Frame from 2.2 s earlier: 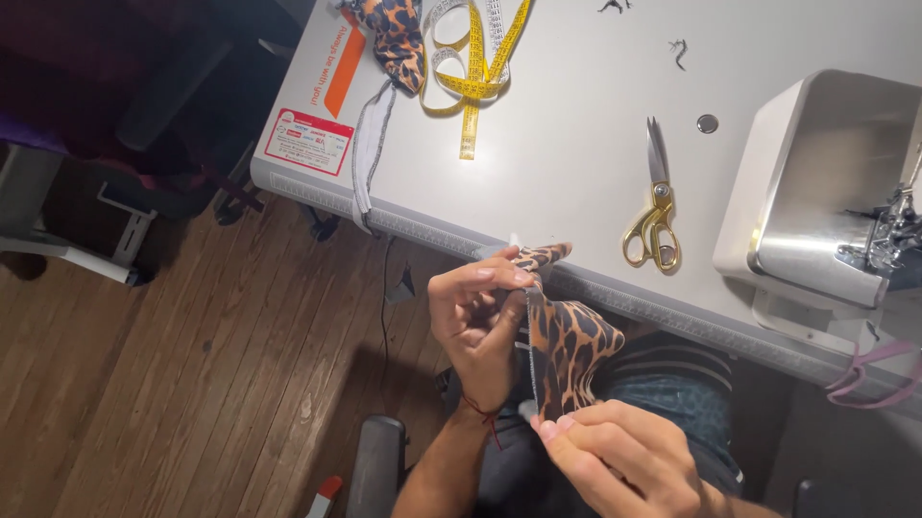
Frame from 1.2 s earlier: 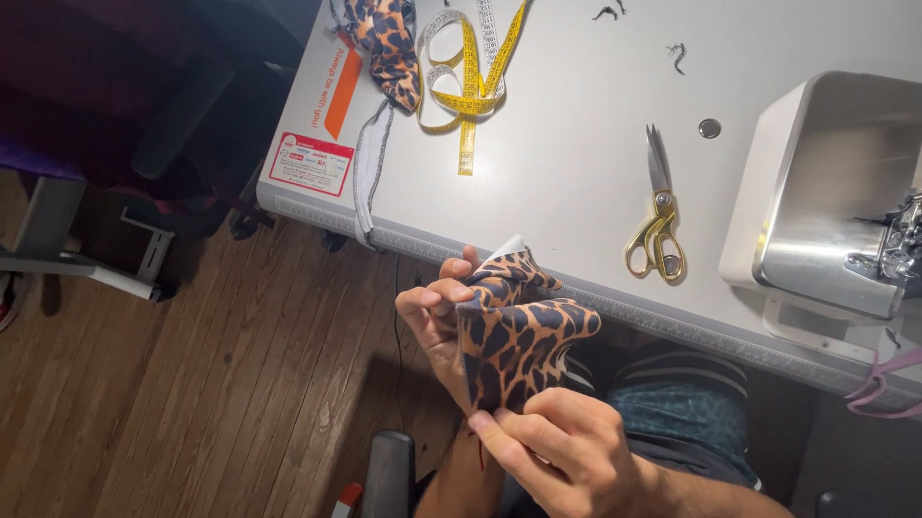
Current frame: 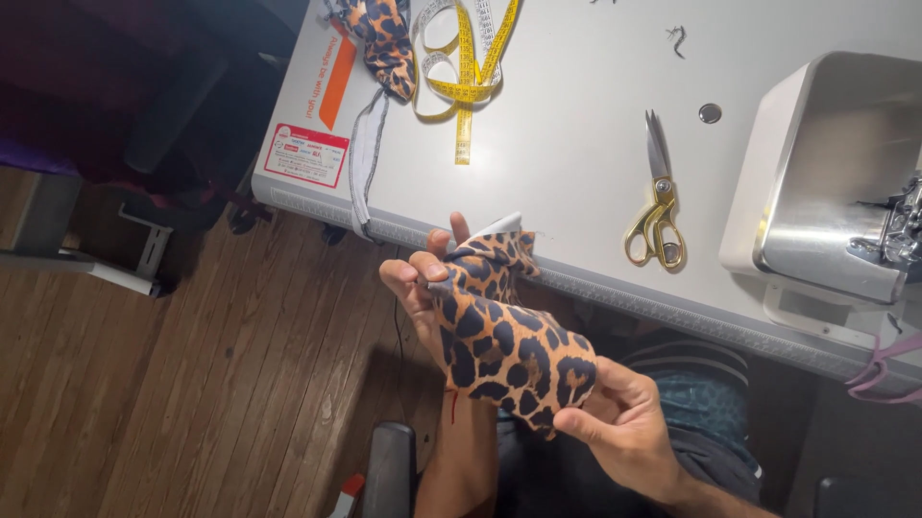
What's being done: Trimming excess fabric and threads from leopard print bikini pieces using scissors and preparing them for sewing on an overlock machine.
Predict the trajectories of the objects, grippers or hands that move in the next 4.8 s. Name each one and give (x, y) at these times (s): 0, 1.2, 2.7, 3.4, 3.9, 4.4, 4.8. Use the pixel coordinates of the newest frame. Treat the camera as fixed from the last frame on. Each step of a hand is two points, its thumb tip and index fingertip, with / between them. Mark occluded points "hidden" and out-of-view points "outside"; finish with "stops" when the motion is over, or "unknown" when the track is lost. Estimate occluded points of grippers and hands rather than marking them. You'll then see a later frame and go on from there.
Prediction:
leopard print bikini bottom piece: (507, 342) (645, 386) (634, 378) (642, 386) (649, 383) (655, 386) (641, 361)
left hand: (436, 291)/(418, 287) (505, 478)/(525, 415) (584, 359)/(572, 375) (565, 368)/(579, 373) (580, 362)/(588, 351) (621, 400)/(625, 330) (584, 341)/(580, 334)
right hand: (562, 419)/(557, 373) outside (694, 426)/(662, 397) (714, 420)/(717, 430) (696, 412)/(663, 408) (677, 412)/(678, 410) (673, 368)/(674, 369)

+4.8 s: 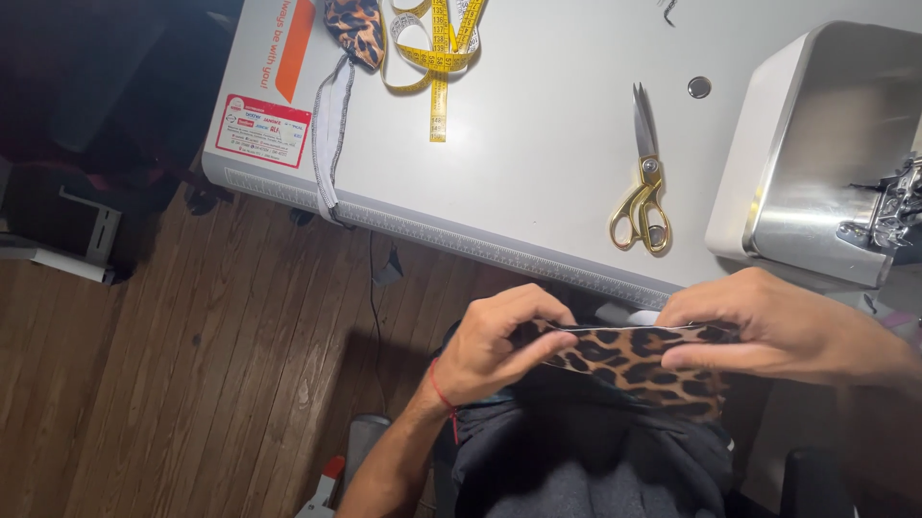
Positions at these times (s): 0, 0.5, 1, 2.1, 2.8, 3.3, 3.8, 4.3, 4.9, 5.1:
leopard print bikini bottom piece: (631, 357) (621, 333) (611, 345) (392, 295) (235, 270) (271, 138) (240, 119) (524, 84) (584, 60) (562, 66)
left hand: (572, 338)/(568, 331) (571, 350)/(566, 340) (547, 345)/(542, 345) (196, 261)/(170, 244) (20, 192)/outside outside outside outside (563, 46)/(566, 23) (379, 21)/(374, 10)
right hand: (663, 363)/(663, 362) (673, 351)/(655, 343) (675, 345)/(672, 353) (680, 322)/(688, 303) (524, 330)/(518, 299) (865, 171)/(796, 107) outside outside (617, 42)/(654, 56) (584, 73)/(597, 76)

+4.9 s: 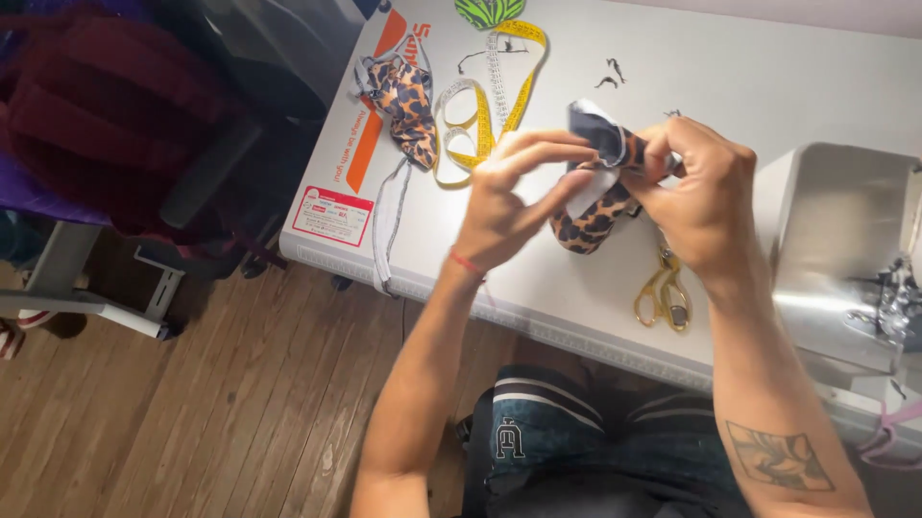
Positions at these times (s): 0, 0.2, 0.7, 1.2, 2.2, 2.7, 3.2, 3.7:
leopard print bikini bottom piece: (602, 180) (585, 178) (571, 185) (549, 215) stops
left hand: (585, 174)/(587, 158) (438, 142)/(435, 134) (413, 140)/(395, 126) (381, 163)/(330, 122) (610, 335)/(596, 321) (689, 485)/(665, 477) outside (724, 399)/(726, 364)
right hand: (628, 168)/(657, 183) (603, 185)/(614, 190) (553, 231)/(540, 225) (589, 281)/(541, 245) (652, 380)/(660, 328) outside outside outside

